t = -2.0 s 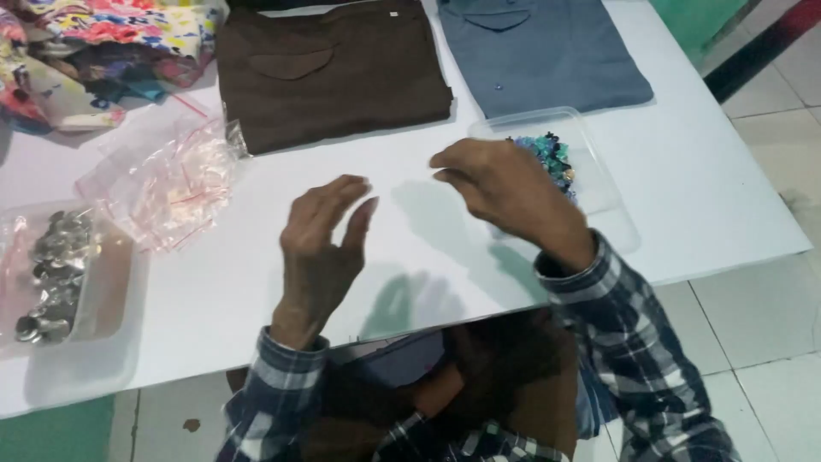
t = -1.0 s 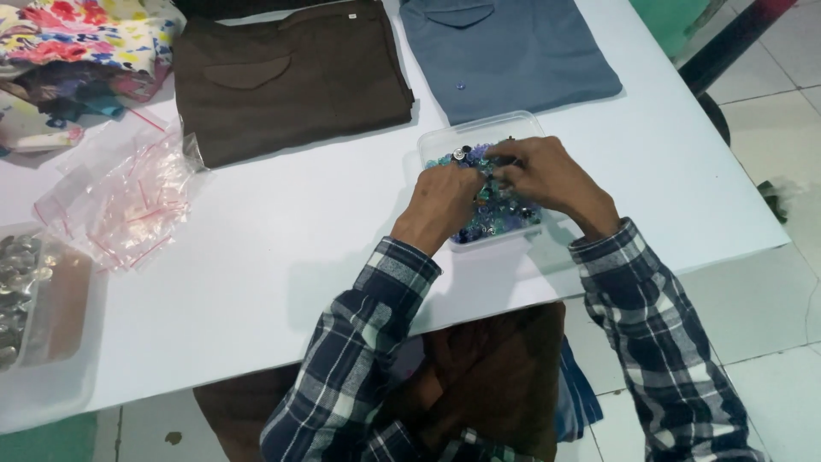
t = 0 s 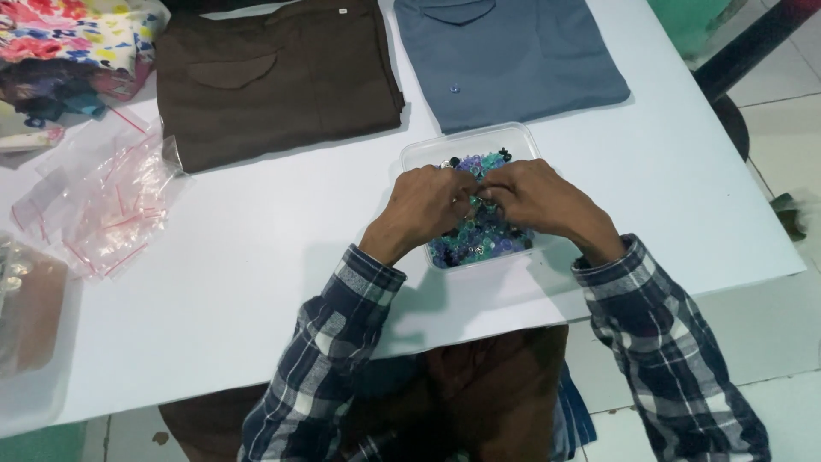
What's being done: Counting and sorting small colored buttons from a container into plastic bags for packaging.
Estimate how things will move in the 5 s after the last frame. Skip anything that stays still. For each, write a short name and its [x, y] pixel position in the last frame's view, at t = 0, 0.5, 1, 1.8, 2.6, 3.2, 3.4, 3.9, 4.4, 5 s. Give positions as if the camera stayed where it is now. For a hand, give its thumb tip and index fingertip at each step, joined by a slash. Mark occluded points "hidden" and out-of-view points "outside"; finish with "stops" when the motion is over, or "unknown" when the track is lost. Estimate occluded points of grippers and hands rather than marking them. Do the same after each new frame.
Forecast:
left hand: [460, 202]/[468, 200] [456, 200]/[461, 199] [466, 215]/[462, 205] [454, 207]/[454, 203] [462, 212]/[457, 197] [458, 201]/[468, 172] [448, 193]/[464, 164] [438, 198]/[452, 185] [451, 193]/[449, 194] [442, 208]/[457, 201]
right hand: [491, 192]/[479, 194] [489, 199]/[468, 193] [483, 209]/[468, 200] [484, 207]/[468, 191] [487, 207]/[477, 196] [484, 201]/[467, 190] [480, 195]/[465, 181] [470, 209]/[467, 200] [478, 197]/[467, 186] [486, 226]/[483, 226]

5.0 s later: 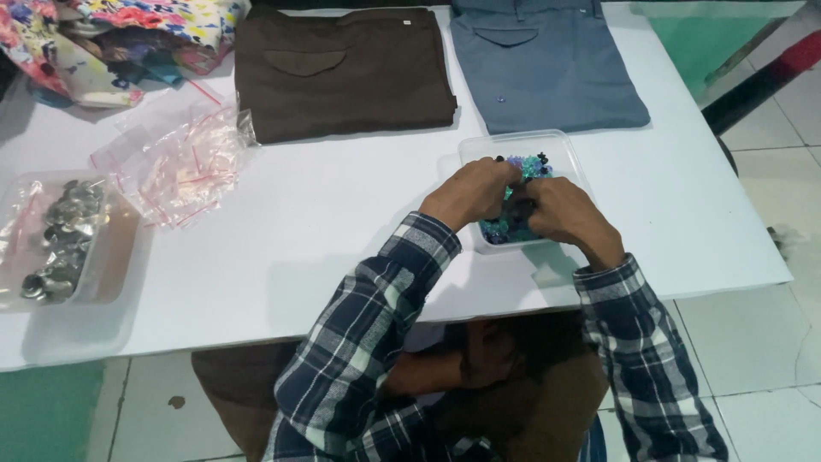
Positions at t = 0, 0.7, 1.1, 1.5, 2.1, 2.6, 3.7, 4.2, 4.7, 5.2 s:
translucent teal button: hidden hidden hidden hidden hidden hidden hidden hidden [462, 186] [352, 195]
left hand: [495, 193]/[507, 189] [495, 210]/[498, 201] [494, 205]/[500, 202] [493, 205]/[500, 200] [499, 202]/[506, 196] [502, 197]/[509, 193] [507, 196]/[511, 180] [504, 195]/[512, 180] [462, 179]/[463, 176] [358, 197]/[354, 189]
right hand: [530, 214]/[525, 215] [521, 218]/[517, 224] [517, 210]/[518, 216] [525, 204]/[516, 210] [526, 189]/[520, 195] [519, 194]/[510, 178] [522, 204]/[516, 186] [520, 201]/[511, 185] [480, 191]/[464, 176] [365, 195]/[356, 189]

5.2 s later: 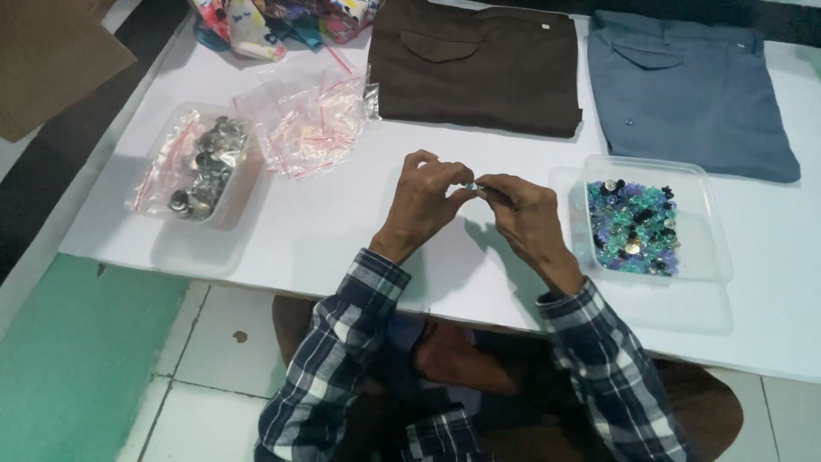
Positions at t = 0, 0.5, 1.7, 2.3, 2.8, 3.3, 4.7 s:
translucent teal button: [467, 187] [444, 181] [443, 183] [448, 182] stops
translucent teal button: [476, 187] [455, 183] [456, 179] [458, 181] [456, 181] [457, 183] hidden
left hand: [471, 190]/[472, 182] [448, 186]/[449, 177] [447, 188]/[446, 179] [448, 187]/[451, 179] [447, 192]/[450, 177] [445, 188]/[451, 182] [553, 190]/[560, 176]
right hand: [484, 190]/[478, 183] [465, 187]/[459, 178] [461, 183]/[458, 174] [461, 184]/[461, 175] [461, 187]/[460, 172] [459, 189]/[458, 173] [562, 196]/[556, 176]

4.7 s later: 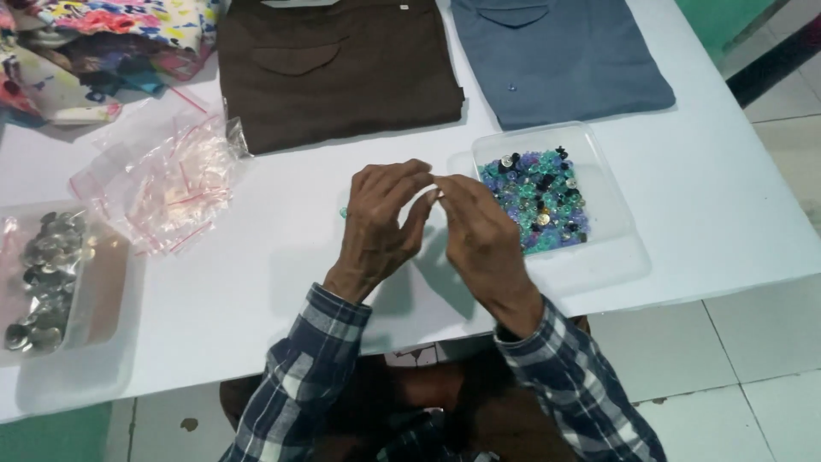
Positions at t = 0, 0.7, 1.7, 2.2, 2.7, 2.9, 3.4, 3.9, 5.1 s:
translucent teal button: hidden hidden hidden hidden [484, 197] [391, 201] [349, 213] [346, 218] [345, 222]
translucent teal button: hidden hidden hidden hidden hidden [424, 215] [357, 209] [358, 217] [358, 221]
left hand: [436, 195]/[439, 180] [494, 236]/[484, 244] [509, 216]/[507, 214] [489, 202]/[506, 201] [480, 207]/[480, 194] [389, 210]/[384, 198] [333, 222]/[333, 210] [335, 226]/[337, 212] [338, 229]/[339, 210]
right hand: [445, 201]/[432, 183] [535, 218]/[516, 207] [548, 227]/[539, 217] [538, 212]/[523, 194] [510, 193]/[510, 174] [414, 223]/[413, 209] [348, 211]/[347, 202] [344, 221]/[342, 206] [357, 225]/[342, 209]

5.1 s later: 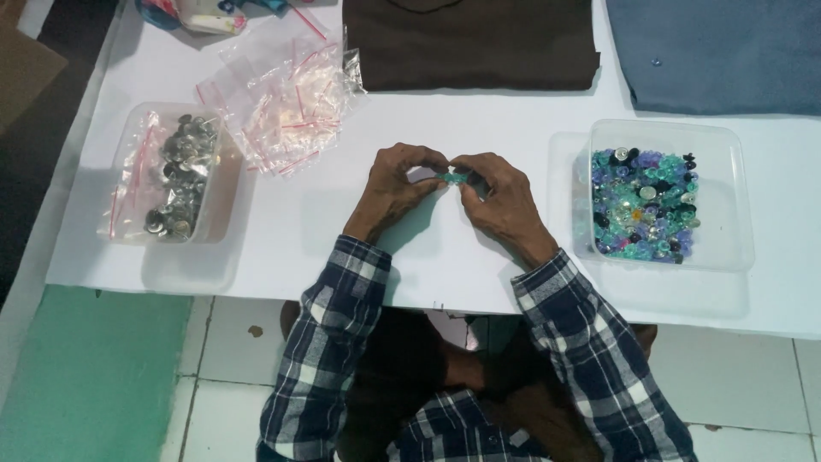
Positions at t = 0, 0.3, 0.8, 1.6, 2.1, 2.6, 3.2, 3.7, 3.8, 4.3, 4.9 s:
left hand: [443, 182]/[451, 164] [447, 182]/[454, 163] [454, 187]/[452, 162] [462, 187]/[455, 163] [455, 173]/[452, 162] [521, 173]/[515, 157] [627, 198]/[634, 190] [620, 182]/[626, 185] [621, 178]/[626, 184] [629, 171]/[635, 173] [636, 180]/[648, 173]
right hand: [464, 182]/[453, 163] [463, 184]/[457, 158] [464, 182]/[466, 153] [466, 186]/[473, 164] [533, 217]/[533, 200] [667, 195]/[651, 174] [697, 190]/[692, 162] [684, 198]/[669, 179] [674, 192]/[657, 174] [689, 198]/[674, 186] [673, 198]/[666, 189]

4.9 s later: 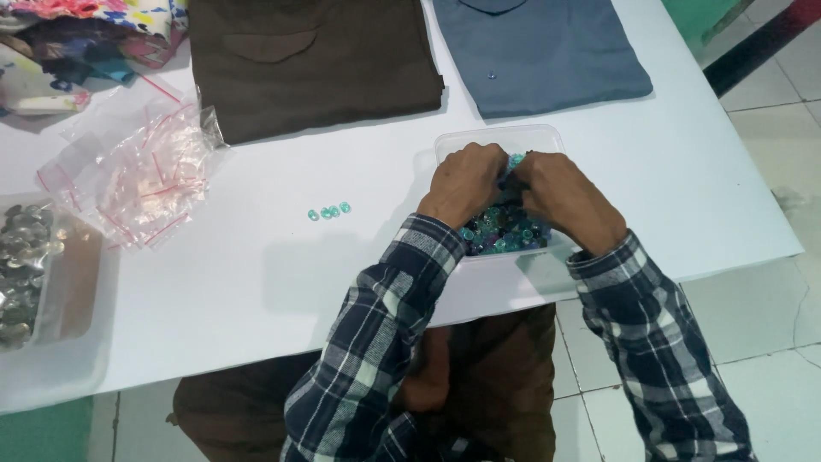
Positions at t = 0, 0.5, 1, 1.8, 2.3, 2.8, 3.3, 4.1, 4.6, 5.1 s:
small translucent bluish button: hidden hidden hidden hidden hidden hidden [515, 171] [508, 169] [490, 175] [401, 226]
left hand: [488, 181]/[497, 173] [484, 185]/[493, 168] [492, 180]/[496, 173] [487, 177]/[494, 171] [487, 174]/[493, 173] [493, 180]/[510, 182] [503, 171]/[518, 163] [508, 169]/[514, 150] [483, 184]/[489, 165] [409, 232]/[402, 216]
right hand: [526, 190]/[520, 184] [522, 191]/[521, 192] [525, 185]/[514, 178] [520, 194]/[509, 187] [526, 192]/[522, 186] [525, 186]/[515, 178] [524, 165]/[514, 174] [513, 178]/[508, 162] [493, 190]/[486, 166] [406, 229]/[397, 215]

